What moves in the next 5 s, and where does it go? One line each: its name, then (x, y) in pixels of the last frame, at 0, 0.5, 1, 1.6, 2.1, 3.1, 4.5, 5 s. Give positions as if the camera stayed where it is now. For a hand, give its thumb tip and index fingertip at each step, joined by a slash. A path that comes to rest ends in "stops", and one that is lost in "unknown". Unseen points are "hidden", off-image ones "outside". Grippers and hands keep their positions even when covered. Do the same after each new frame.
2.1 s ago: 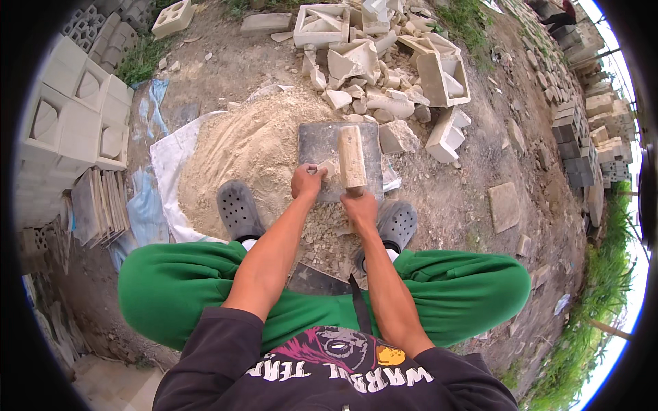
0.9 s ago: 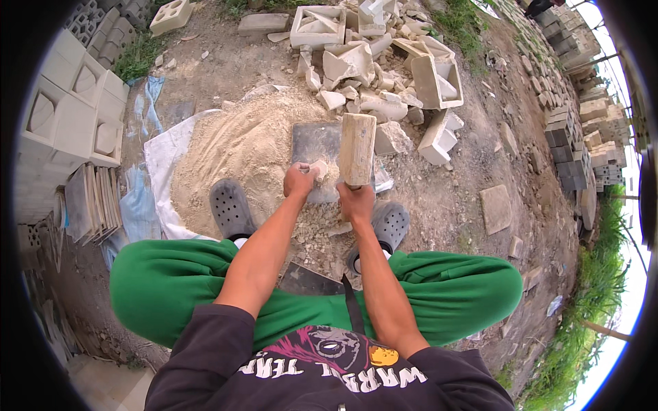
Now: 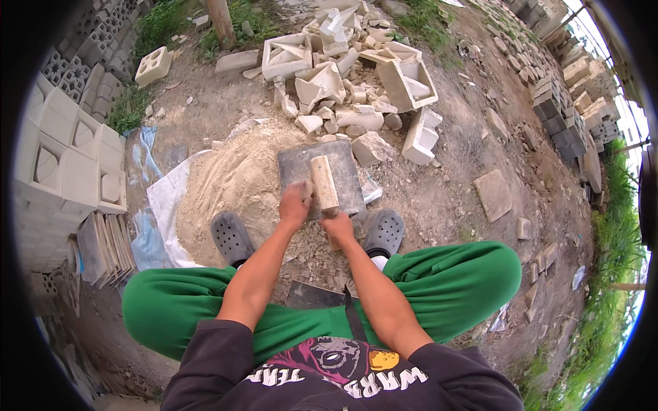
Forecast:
wooden mallet: (325, 185) (332, 166) (322, 172) (332, 161) (329, 165) (332, 172) (332, 179) (327, 179)
right hand: (322, 219)/(326, 219) (326, 201)/(331, 199) (320, 205)/(329, 199) (325, 199)/(333, 194) (324, 198)/(332, 196) (327, 205)/(335, 205) stops

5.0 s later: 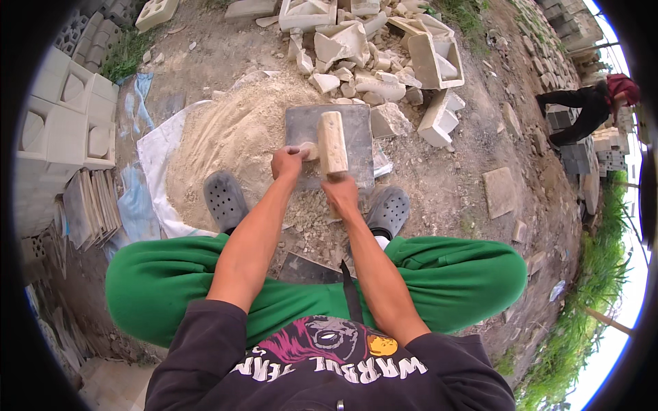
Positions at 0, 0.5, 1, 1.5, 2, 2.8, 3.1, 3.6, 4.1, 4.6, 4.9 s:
wooden mallet: (333, 146) (328, 143) (345, 139) (322, 160) (365, 140) (379, 145) (349, 151) (345, 144) (346, 149) (344, 143) (349, 149)
small beige stone chunk: (308, 151) (305, 152) (307, 149) (303, 169) (303, 167) (323, 162) (321, 164) (319, 159) (320, 154) stops
left hand: (307, 153)/(298, 154) (308, 154)/(298, 154) (313, 154)/(306, 138) (310, 174)/(304, 160) (314, 170)/(291, 155) (328, 171)/(313, 153) (323, 169)/(318, 162) (322, 165)/(319, 161) (322, 158)/(321, 156) stops
right hand: (328, 175)/(334, 174) (329, 173)/(335, 170) (332, 176)/(340, 176) (324, 191)/(333, 185) (352, 173)/(363, 171) (366, 177)/(377, 173) (344, 183)/(351, 184) (341, 183)/(346, 186) (338, 184)/(344, 184) stops

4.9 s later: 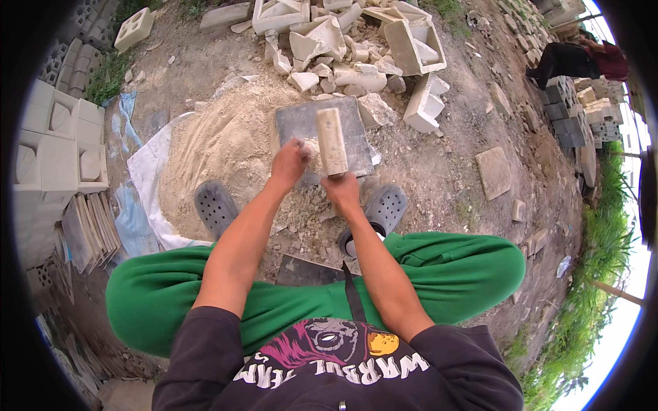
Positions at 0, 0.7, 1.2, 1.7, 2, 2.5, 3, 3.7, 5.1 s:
wooden mallet: (332, 144) (330, 128) (341, 127) (330, 126) (319, 144) (325, 142) (324, 146) (332, 143) (329, 143)
left hand: (304, 159)/(306, 154) (303, 155)/(302, 150) (304, 157)/(300, 150) (304, 156)/(300, 149) (303, 156)/(300, 148) (304, 155)/(300, 146) (305, 157)/(297, 142) (303, 156)/(293, 143) (303, 159)/(302, 143)

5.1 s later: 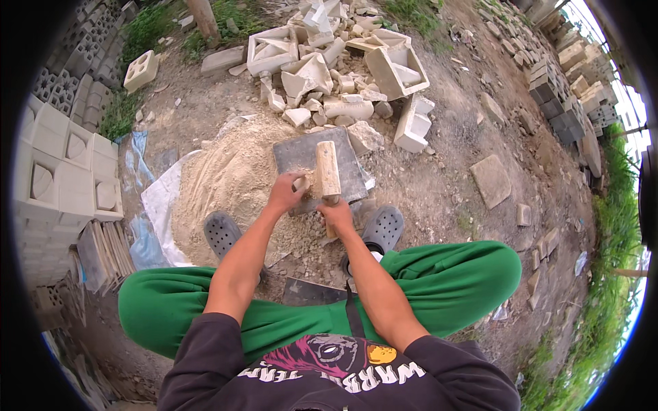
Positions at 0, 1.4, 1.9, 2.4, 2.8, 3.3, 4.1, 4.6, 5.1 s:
right hand: (319, 206)/(324, 205) (322, 199)/(329, 196) (326, 199)/(331, 200) (327, 208)/(333, 208) (324, 211)/(330, 215) (324, 212)/(330, 214) (320, 202)/(330, 200) (317, 195)/(325, 192) (317, 198)/(324, 198)

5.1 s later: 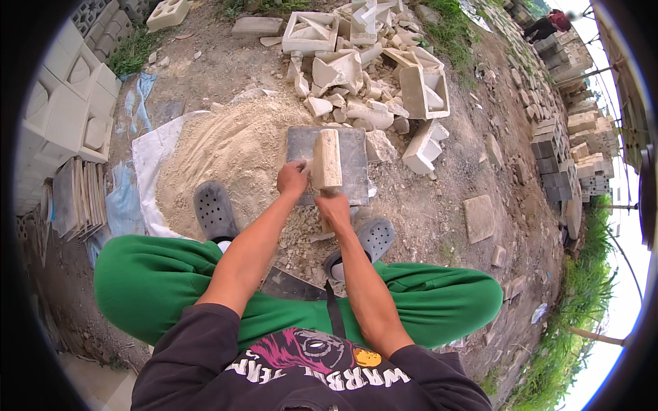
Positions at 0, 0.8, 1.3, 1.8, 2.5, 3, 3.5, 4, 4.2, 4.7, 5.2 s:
wooden mallet: (327, 161) (373, 107) (345, 159) (333, 161) (341, 167) (335, 167) (336, 165) (331, 164) (328, 162) (322, 156) (346, 140)
left hand: (309, 170)/(305, 164) (307, 171)/(304, 165) (308, 169)/(303, 163) (310, 170)/(304, 163) (308, 170)/(303, 164) (312, 169)/(307, 165) (311, 170)/(303, 164) (310, 170)/(302, 164) (308, 170)/(299, 164) (305, 169)/(294, 165) (301, 170)/(291, 167)
right hand: (319, 193)/(324, 195) (340, 155)/(350, 149) (326, 193)/(331, 195) (327, 197)/(333, 201) (326, 201)/(330, 204) (323, 198)/(331, 199) (324, 196)/(331, 197) (325, 197)/(332, 199) (321, 201)/(328, 202) (320, 196)/(327, 197) (332, 184)/(337, 188)

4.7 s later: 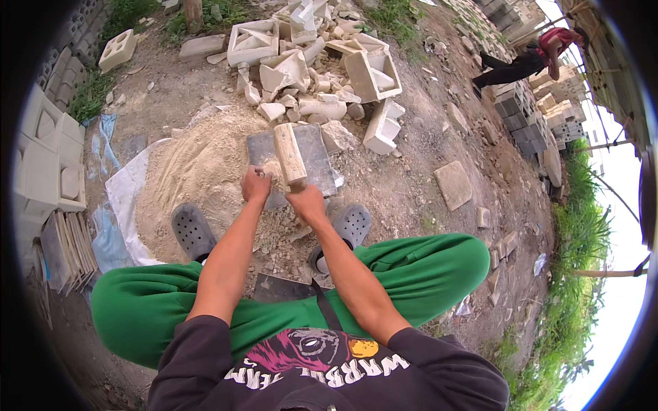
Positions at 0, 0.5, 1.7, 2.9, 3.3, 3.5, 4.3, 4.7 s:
wooden mallet: (290, 156) (309, 136) (307, 166) (313, 138) (305, 166) stops
small beige stone chunk: (270, 170) (270, 171) (261, 173) (262, 175) (272, 174) (279, 175) (287, 165) (288, 165)
left hand: (276, 173)/(265, 170) (273, 174)/(262, 173) (263, 176)/(255, 170) (264, 179)/(255, 172) (274, 177)/(267, 167) (281, 181)/(275, 173) (288, 170)/(282, 165) (289, 170)/(283, 164)
right hand: (294, 196)/(302, 195) (302, 181)/(309, 184) (304, 201)/(308, 205) (304, 182)/(309, 183) (306, 202)/(309, 203) (307, 199)/(309, 200) stops

